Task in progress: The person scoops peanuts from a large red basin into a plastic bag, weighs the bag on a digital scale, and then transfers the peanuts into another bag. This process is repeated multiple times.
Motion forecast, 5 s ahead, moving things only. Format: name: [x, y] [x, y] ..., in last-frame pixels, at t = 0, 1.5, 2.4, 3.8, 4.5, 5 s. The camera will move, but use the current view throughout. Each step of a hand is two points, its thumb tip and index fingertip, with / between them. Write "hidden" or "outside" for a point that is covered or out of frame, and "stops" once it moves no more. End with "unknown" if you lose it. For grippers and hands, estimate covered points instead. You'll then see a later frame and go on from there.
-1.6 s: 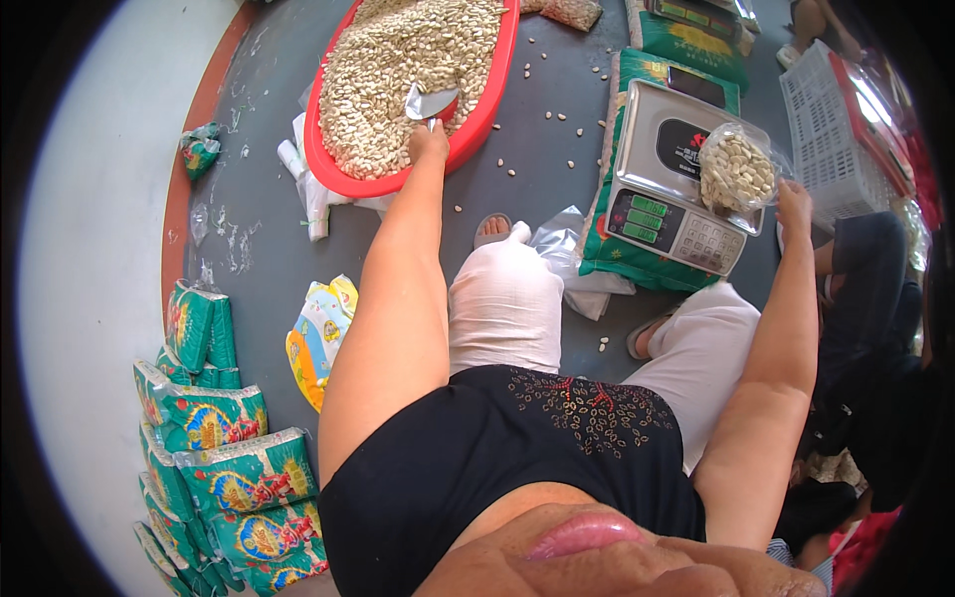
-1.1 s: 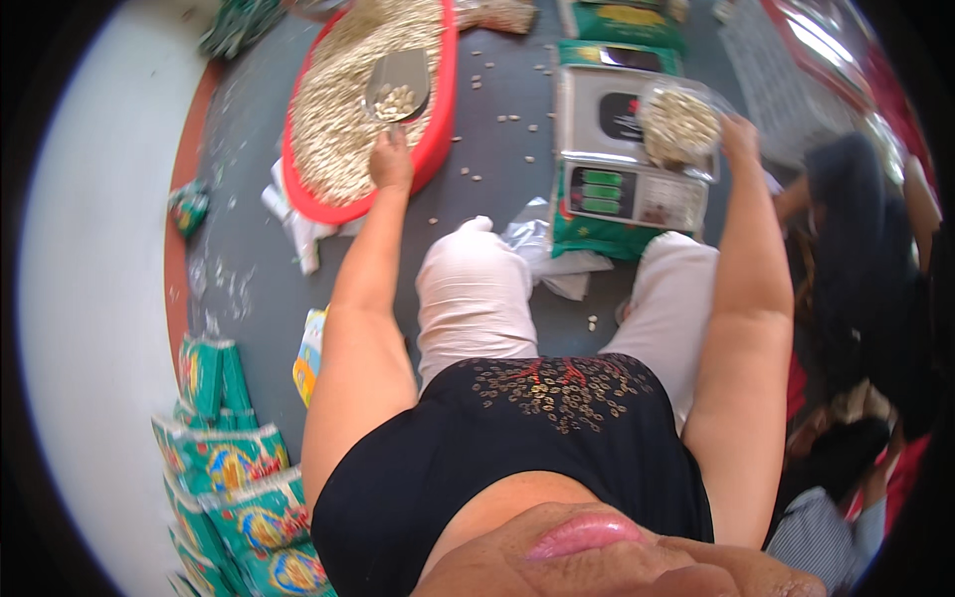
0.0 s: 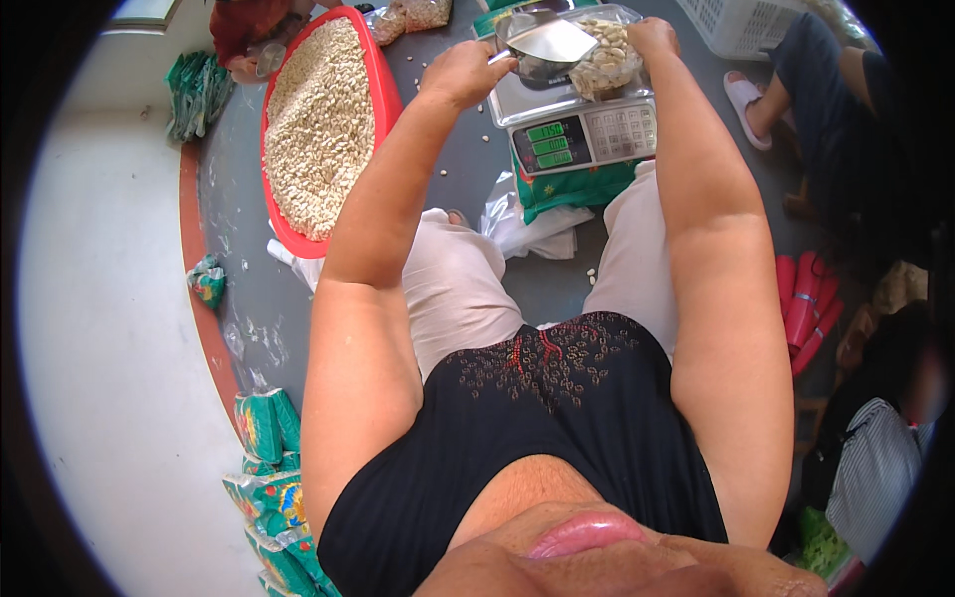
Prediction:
metal scoop: [548, 43] [353, 177] [339, 190] stops
clear bag of peanuts: [604, 58] [580, 58] [580, 55] [585, 55] stops
left hand: [515, 64]/[495, 63] [353, 176]/[343, 179] [425, 107]/[424, 110] [448, 131]/[436, 132] [465, 130]/[453, 129] [459, 129]/[447, 128]
right hand: [632, 29]/[635, 26] [609, 35]/[617, 22] [623, 22]/[627, 23] [626, 40]/[641, 30] [613, 39]/[625, 32] [637, 35]/[644, 37]

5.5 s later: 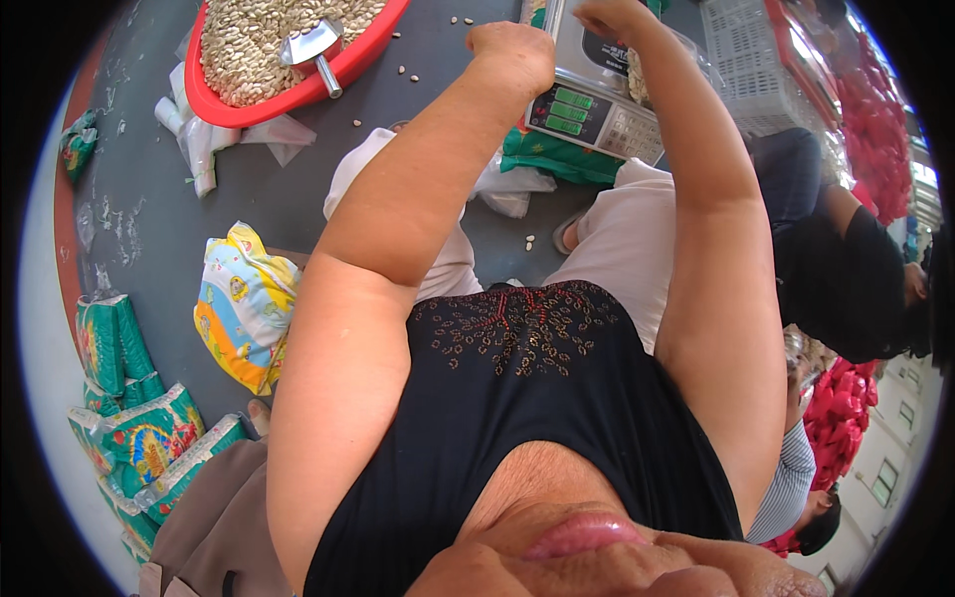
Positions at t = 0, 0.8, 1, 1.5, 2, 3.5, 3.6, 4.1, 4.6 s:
clear bag of peanuts: [639, 78] [659, 68] [657, 67] [655, 67] [663, 72] [704, 61] [730, 77] [711, 167] [684, 172]
left hand: [522, 71]/[526, 57] [536, 70]/[522, 60] [539, 77]/[522, 63] [534, 77]/[532, 69] [530, 74]/[536, 67] [551, 87]/[538, 71] [552, 89]/[538, 72] [547, 100]/[535, 82] [533, 63]/[520, 57]
right hand: [565, 7]/[569, 13] [659, 85]/[667, 75] [692, 70]/[697, 69] [667, 69]/[672, 63] [663, 36]/[669, 44] [752, 62]/[750, 68] [780, 79]/[775, 84] [739, 146]/[743, 148] [669, 72]/[666, 74]

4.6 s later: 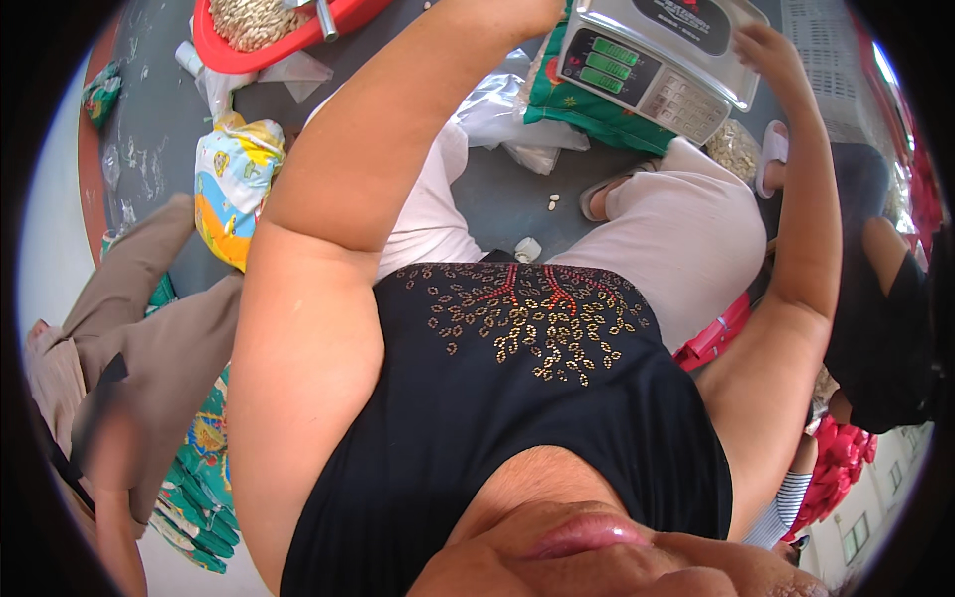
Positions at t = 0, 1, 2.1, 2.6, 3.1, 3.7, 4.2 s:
empty clear plastic bag: [298, 73] [298, 73] [298, 73] [342, 58] [669, 27] [644, 18] [714, 97]
left hand: [549, 4]/outside [386, 70]/[381, 72] [348, 69]/[322, 84] [404, 63]/[410, 69] [517, 6]/[576, 23] outside [650, 144]/[639, 78]
right hand: [729, 38]/[727, 40] [543, 155]/[527, 131] [549, 163]/[534, 141] [543, 145]/[528, 116] outside [708, 45]/[711, 31] [668, 70]/[692, 45]

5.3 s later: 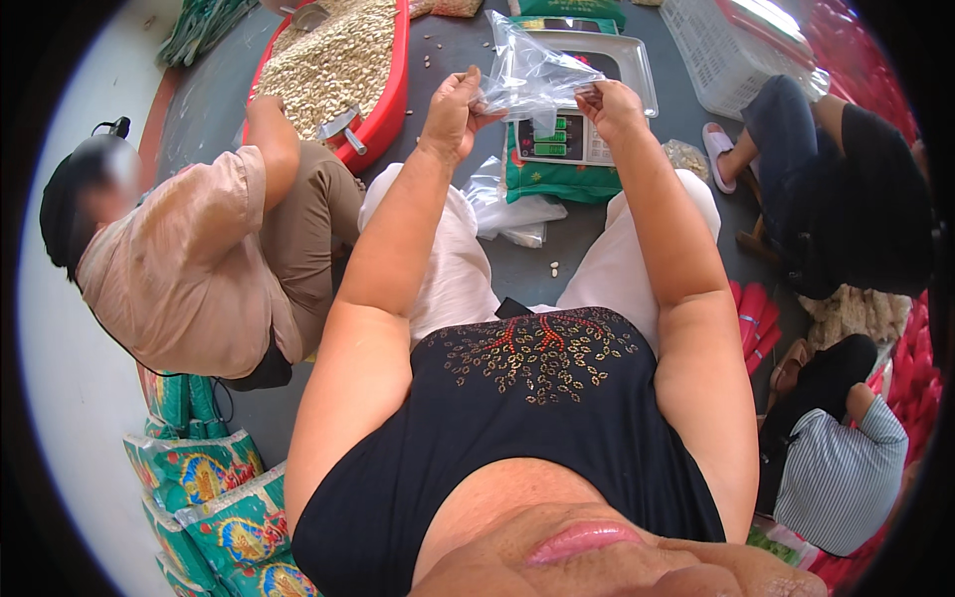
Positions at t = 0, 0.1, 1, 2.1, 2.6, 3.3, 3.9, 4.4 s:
empty clear plastic bag: [533, 78] [547, 72] [530, 107] [509, 107] [542, 118] [526, 110] [527, 126] [530, 125]
left hand: [483, 83]/[481, 82] [506, 103]/[497, 96] [504, 101]/[495, 114] [454, 98]/[448, 88] [485, 144]/[510, 132] [482, 133]/[487, 111] [485, 138]/[484, 117] [488, 139]/[487, 117]
right hand: [597, 80]/[590, 80] [610, 77]/[603, 72] [586, 75]/[581, 71] [558, 98]/[560, 92] [580, 91]/[573, 91] [599, 139]/[603, 125] stops

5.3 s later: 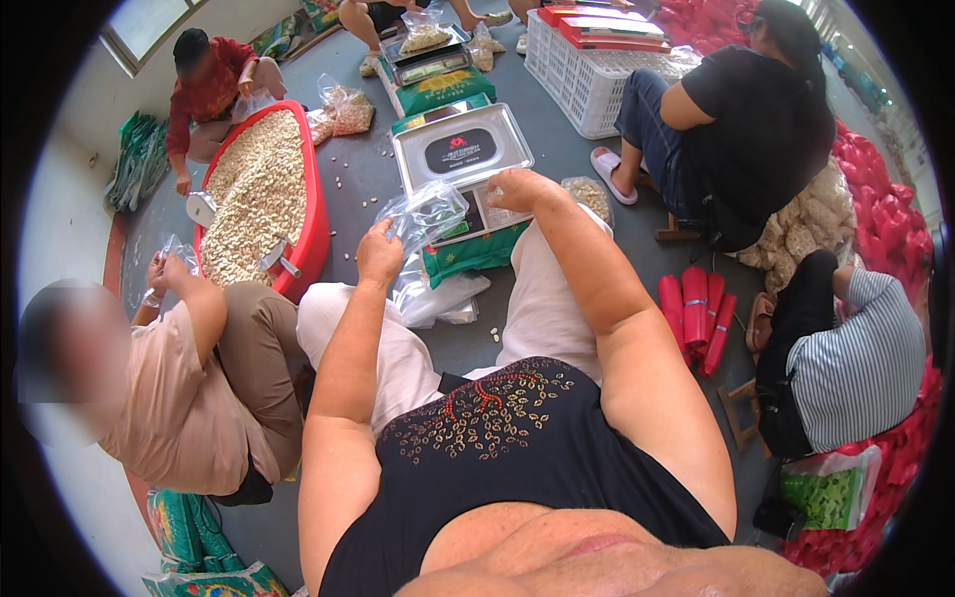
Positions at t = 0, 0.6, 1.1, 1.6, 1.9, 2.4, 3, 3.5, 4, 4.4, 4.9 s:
empty clear plastic bag: [425, 215] [428, 216] [429, 217] [428, 217] [428, 218] [429, 219] [430, 221] [431, 220] [432, 225] [427, 201] [437, 243]

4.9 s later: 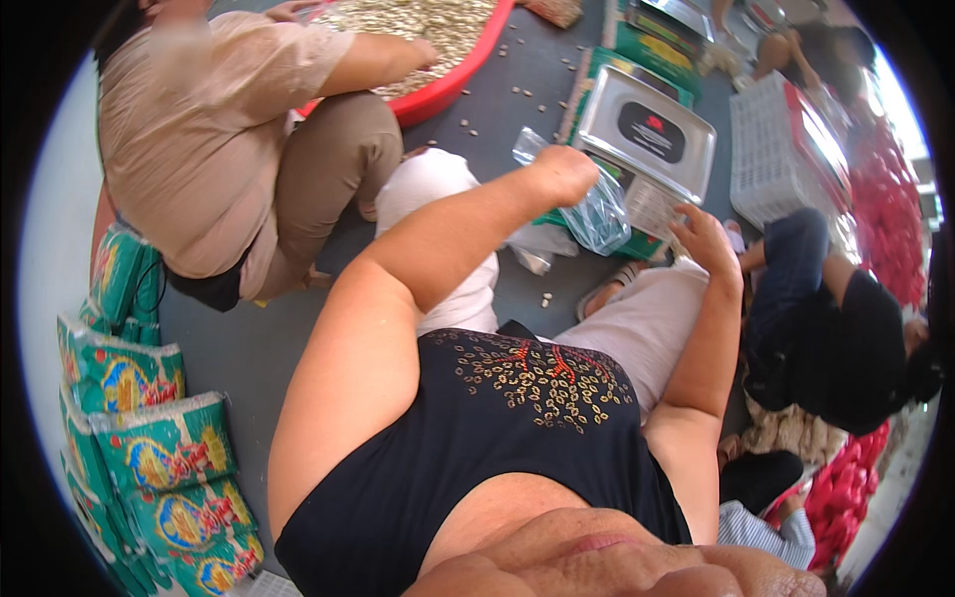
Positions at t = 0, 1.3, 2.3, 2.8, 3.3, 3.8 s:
empty clear plastic bag: [588, 203] [581, 232] [575, 242] stops
second clear bag of peanuts: hidden hidden [584, 57] [584, 57] [649, 142] [646, 132]
left hand: [573, 190]/[575, 188] [566, 209]/[574, 209] [573, 223]/[571, 218] [574, 230]/[570, 220] [574, 235]/[568, 223] [569, 225]/[568, 223]
right hand: [674, 227]/[680, 213] [668, 226]/[672, 208] [678, 199]/[681, 183] [671, 175]/[675, 167] [652, 181]/[676, 180] [668, 159]/[670, 161]

